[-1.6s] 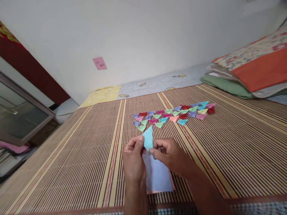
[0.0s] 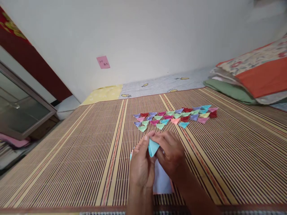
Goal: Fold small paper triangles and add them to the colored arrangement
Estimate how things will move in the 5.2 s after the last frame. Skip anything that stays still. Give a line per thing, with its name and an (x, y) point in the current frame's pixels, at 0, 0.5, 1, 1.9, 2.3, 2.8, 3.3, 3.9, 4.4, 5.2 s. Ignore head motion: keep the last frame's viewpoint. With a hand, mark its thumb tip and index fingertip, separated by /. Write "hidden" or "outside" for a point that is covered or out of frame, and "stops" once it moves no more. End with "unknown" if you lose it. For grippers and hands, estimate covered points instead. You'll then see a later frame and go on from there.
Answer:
light blue folded paper: (153, 147) (157, 147) (152, 142) (155, 140) (157, 142) (158, 146) (155, 146) (152, 144) (157, 143) (155, 141)
left hand: (150, 136)/(153, 132) (154, 136)/(156, 135) (147, 135)/(149, 133) (154, 138)/(156, 136) (154, 137)/(151, 141) (155, 138)/(154, 140) (152, 138)/(152, 144) (148, 137)/(146, 143) (151, 138)/(151, 143) (149, 136)/(148, 143)
right hand: (156, 140)/(150, 141) (157, 138)/(153, 139) (160, 137)/(161, 143) (159, 136)/(161, 136) (161, 136)/(158, 135) (161, 138)/(157, 140) (158, 138)/(159, 141) (153, 145)/(163, 155) (159, 139)/(166, 150) (162, 139)/(164, 149)

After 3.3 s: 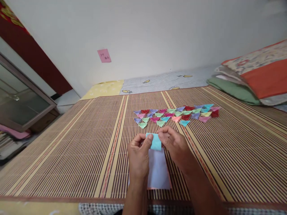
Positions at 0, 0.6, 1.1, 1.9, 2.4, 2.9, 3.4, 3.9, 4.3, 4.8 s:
left hand: (152, 134)/(151, 141) (148, 134)/(146, 139) (151, 135)/(151, 139) (149, 133)/(148, 139) (148, 133)/(147, 141) (149, 134)/(147, 141) (150, 134)/(149, 137) (151, 139)/(151, 136) (153, 145)/(152, 137) (154, 144)/(155, 140)
right hand: (158, 134)/(158, 137) (153, 142)/(162, 151) (159, 136)/(165, 146) (162, 136)/(164, 146) (158, 141)/(165, 151) (157, 143)/(162, 151) (155, 136)/(157, 139) (159, 137)/(156, 135) (161, 142)/(159, 136) (163, 138)/(159, 140)

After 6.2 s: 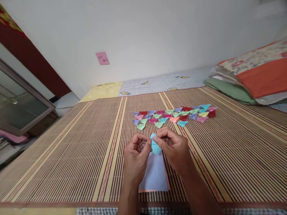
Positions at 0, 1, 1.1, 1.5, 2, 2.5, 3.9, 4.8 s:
light blue folded paper: (155, 145) (156, 146) (157, 146) (158, 149) (150, 143) (151, 142) (159, 143) (162, 147)
left hand: (152, 139)/(150, 142) (157, 142)/(154, 146) (156, 142)/(153, 145) (159, 143)/(158, 147) (149, 138)/(147, 141) (147, 136)/(149, 143) (154, 139)/(155, 143) (158, 144)/(159, 148)
right hand: (155, 137)/(156, 141) (156, 136)/(157, 139) (156, 136)/(158, 139) (154, 138)/(158, 144) (155, 140)/(155, 145) (156, 140)/(157, 145) (161, 133)/(162, 138) (160, 136)/(162, 141)

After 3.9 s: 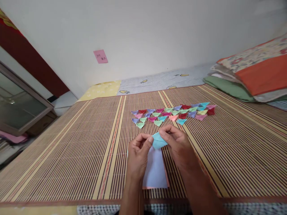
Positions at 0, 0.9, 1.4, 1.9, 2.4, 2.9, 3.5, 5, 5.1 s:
light blue folded paper: (158, 141) (161, 145) (156, 145) (155, 141) (155, 137) (151, 136) (139, 142) (150, 139) (150, 139)
left hand: (154, 137)/(155, 141) (158, 142)/(159, 146) (157, 142)/(154, 144) (155, 143)/(152, 145) (155, 139)/(154, 142) (153, 136)/(153, 138) (139, 132)/(142, 135) (149, 136)/(155, 138) (150, 136)/(156, 138)
right hand: (160, 131)/(161, 136) (159, 134)/(161, 139) (157, 135)/(156, 139) (154, 140)/(156, 143) (156, 136)/(157, 141) (160, 137)/(153, 138) (144, 143)/(138, 143) (152, 138)/(152, 142) (152, 137)/(152, 142)

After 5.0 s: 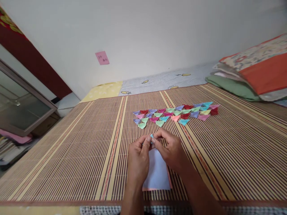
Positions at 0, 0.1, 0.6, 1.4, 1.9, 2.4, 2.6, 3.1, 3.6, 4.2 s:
light blue folded paper: (152, 139) (152, 139) (152, 139) (154, 138) (153, 138) (152, 138) (152, 138) (155, 142) (157, 139) (162, 146)
left hand: (151, 136)/(157, 138) (152, 136)/(158, 139) (152, 135)/(157, 138) (154, 138)/(152, 133) (151, 137)/(150, 134) (149, 136)/(147, 136) (149, 136)/(147, 137) (152, 137)/(152, 139) (156, 138)/(156, 142) (161, 144)/(159, 147)
right hand: (154, 138)/(154, 143) (154, 138)/(154, 143) (153, 138)/(152, 136) (158, 134)/(153, 133) (156, 137)/(155, 129) (156, 136)/(157, 141) (156, 135)/(157, 140) (155, 135)/(153, 138) (159, 132)/(159, 137) (159, 138)/(160, 144)

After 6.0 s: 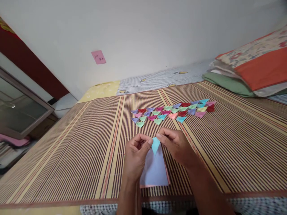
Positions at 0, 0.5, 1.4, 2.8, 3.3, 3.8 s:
light blue folded paper: (155, 145) (154, 139) (148, 135) (147, 135) (148, 136) (150, 138)
left hand: (153, 139)/(152, 143) (151, 137)/(151, 141) (147, 135)/(146, 139) (146, 135)/(144, 139) (146, 134)/(145, 140) (149, 136)/(147, 138)
right hand: (157, 134)/(164, 145) (153, 138)/(162, 145) (151, 141)/(158, 148) (149, 142)/(156, 150) (152, 138)/(154, 142) (153, 139)/(153, 140)

